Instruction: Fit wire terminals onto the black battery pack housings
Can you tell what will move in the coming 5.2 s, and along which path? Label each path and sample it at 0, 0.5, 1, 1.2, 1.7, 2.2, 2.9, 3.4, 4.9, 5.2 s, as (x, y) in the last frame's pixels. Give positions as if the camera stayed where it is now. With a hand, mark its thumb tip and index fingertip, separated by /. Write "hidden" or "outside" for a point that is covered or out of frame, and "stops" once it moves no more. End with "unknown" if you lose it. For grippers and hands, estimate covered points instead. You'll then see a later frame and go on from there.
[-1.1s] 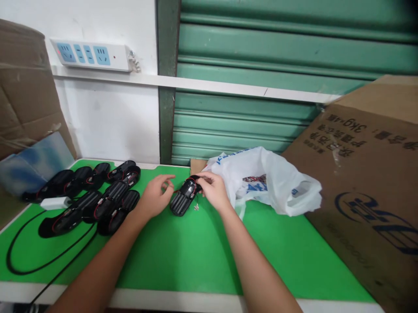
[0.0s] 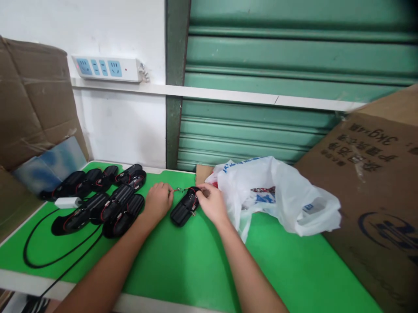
black battery pack housing: (185, 206) (184, 209) (185, 209) (184, 210) (184, 208) (182, 213) (174, 193) (179, 186) (181, 196) (181, 197)
left hand: (171, 192)/(171, 193) (170, 190)/(171, 191) (174, 187)/(176, 189) (174, 189)/(175, 190) (177, 186)/(179, 184) (187, 192)/(199, 205) (170, 177)/(177, 175) (174, 182)/(172, 168) (175, 184)/(187, 184) unknown
right hand: (198, 191)/(194, 190) (197, 194)/(193, 187) (198, 199)/(193, 193) (199, 197)/(194, 187) (199, 196)/(192, 192) (196, 192)/(190, 188) (194, 191)/(191, 188) (179, 205)/(184, 186) (189, 192)/(191, 188) (189, 193)/(186, 186)

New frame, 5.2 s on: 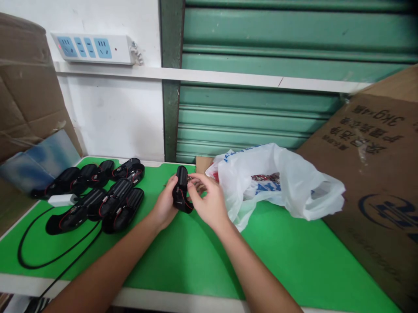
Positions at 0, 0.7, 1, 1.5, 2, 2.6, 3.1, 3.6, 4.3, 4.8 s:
right hand: (190, 183)/(186, 177) (188, 187)/(182, 186) (188, 188)/(182, 189) (189, 189)/(181, 189) (188, 188)/(181, 189) (188, 187)/(180, 188) (188, 188)/(181, 189) (188, 187)/(181, 187) stops

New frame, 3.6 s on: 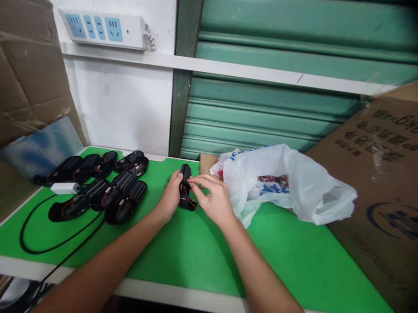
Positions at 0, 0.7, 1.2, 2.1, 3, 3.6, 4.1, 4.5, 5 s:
left hand: (183, 173)/(188, 171) (181, 174)/(187, 173) (182, 173)/(186, 173) (183, 172)/(187, 167) (186, 172)/(189, 167) (186, 170)/(190, 165) (190, 175)/(193, 165) (189, 178)/(194, 165) (190, 178)/(199, 176)
right hand: (193, 183)/(186, 183) (192, 183)/(183, 183) (192, 185)/(182, 183) (193, 183)/(189, 182) (192, 183)/(185, 185) (193, 183)/(189, 185) (195, 184)/(190, 189) (194, 183)/(189, 188) (200, 175)/(199, 164)

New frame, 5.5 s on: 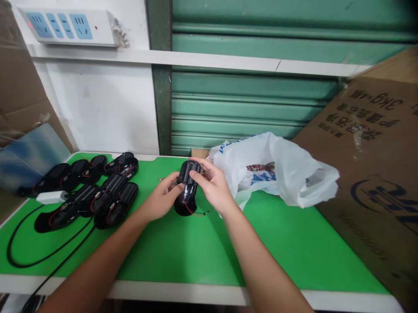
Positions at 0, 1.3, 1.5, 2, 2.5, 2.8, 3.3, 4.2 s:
black battery pack housing: (187, 187) (181, 181) (181, 180) (181, 181) (149, 163) (150, 164) (159, 169) (162, 171)
left hand: (190, 185)/(193, 178) (181, 177)/(183, 171) (181, 178)/(183, 171) (180, 178)/(182, 171) (144, 164)/(149, 157) (144, 166)/(150, 155) (152, 168)/(159, 160) (158, 171)/(160, 165)
right hand: (189, 171)/(187, 160) (181, 177)/(181, 166) (180, 178)/(180, 167) (178, 177)/(180, 166) (178, 182)/(173, 174) (170, 187)/(164, 181) (183, 187)/(181, 189) (187, 187)/(182, 186)

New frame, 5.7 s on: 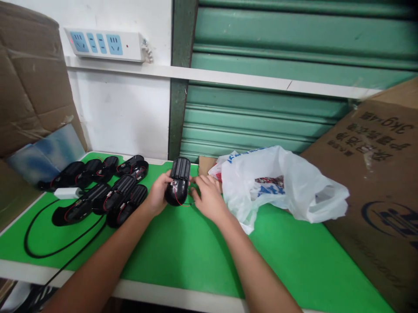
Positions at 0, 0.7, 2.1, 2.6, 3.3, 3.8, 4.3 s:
black battery pack housing: (178, 181) (186, 186) (170, 173) (177, 180) (187, 185) (189, 185) (173, 171)
left hand: (174, 178)/(183, 171) (183, 184)/(187, 175) (163, 166)/(169, 163) (174, 176)/(178, 166) (187, 183)/(190, 172) (192, 182)/(192, 170) (176, 170)/(172, 161)
right hand: (195, 188)/(190, 184) (192, 180)/(190, 173) (262, 178)/(259, 181) (188, 172)/(186, 170) (192, 180)/(193, 177) (194, 177)/(194, 176) (198, 188)/(196, 189)

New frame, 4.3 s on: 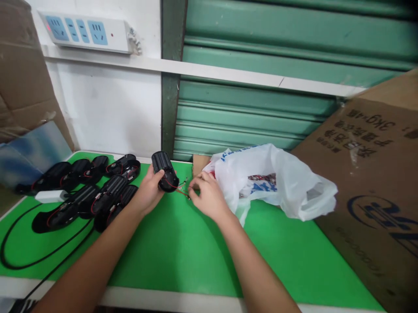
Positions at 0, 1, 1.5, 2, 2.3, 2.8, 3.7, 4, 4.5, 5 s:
black battery pack housing: (165, 171) (167, 175) (176, 183) (180, 188) stops
red wire with metal terminal: (185, 184) (189, 186) (202, 173) (198, 172) (196, 173) (192, 177) (192, 177) (191, 177) (189, 183) (189, 184)
left hand: (168, 169)/(164, 160) (161, 166)/(165, 159) (173, 179)/(178, 166) (179, 177)/(182, 171) (178, 178)/(183, 173) (176, 178)/(181, 173) stops
right hand: (191, 187)/(189, 188) (191, 187)/(189, 188) (202, 173)/(198, 170) (193, 175)/(192, 173) (189, 178)/(188, 178) (186, 180)/(184, 181) (188, 181)/(184, 184) (187, 181)/(184, 184) (186, 185)/(183, 188) (185, 185)/(182, 187)

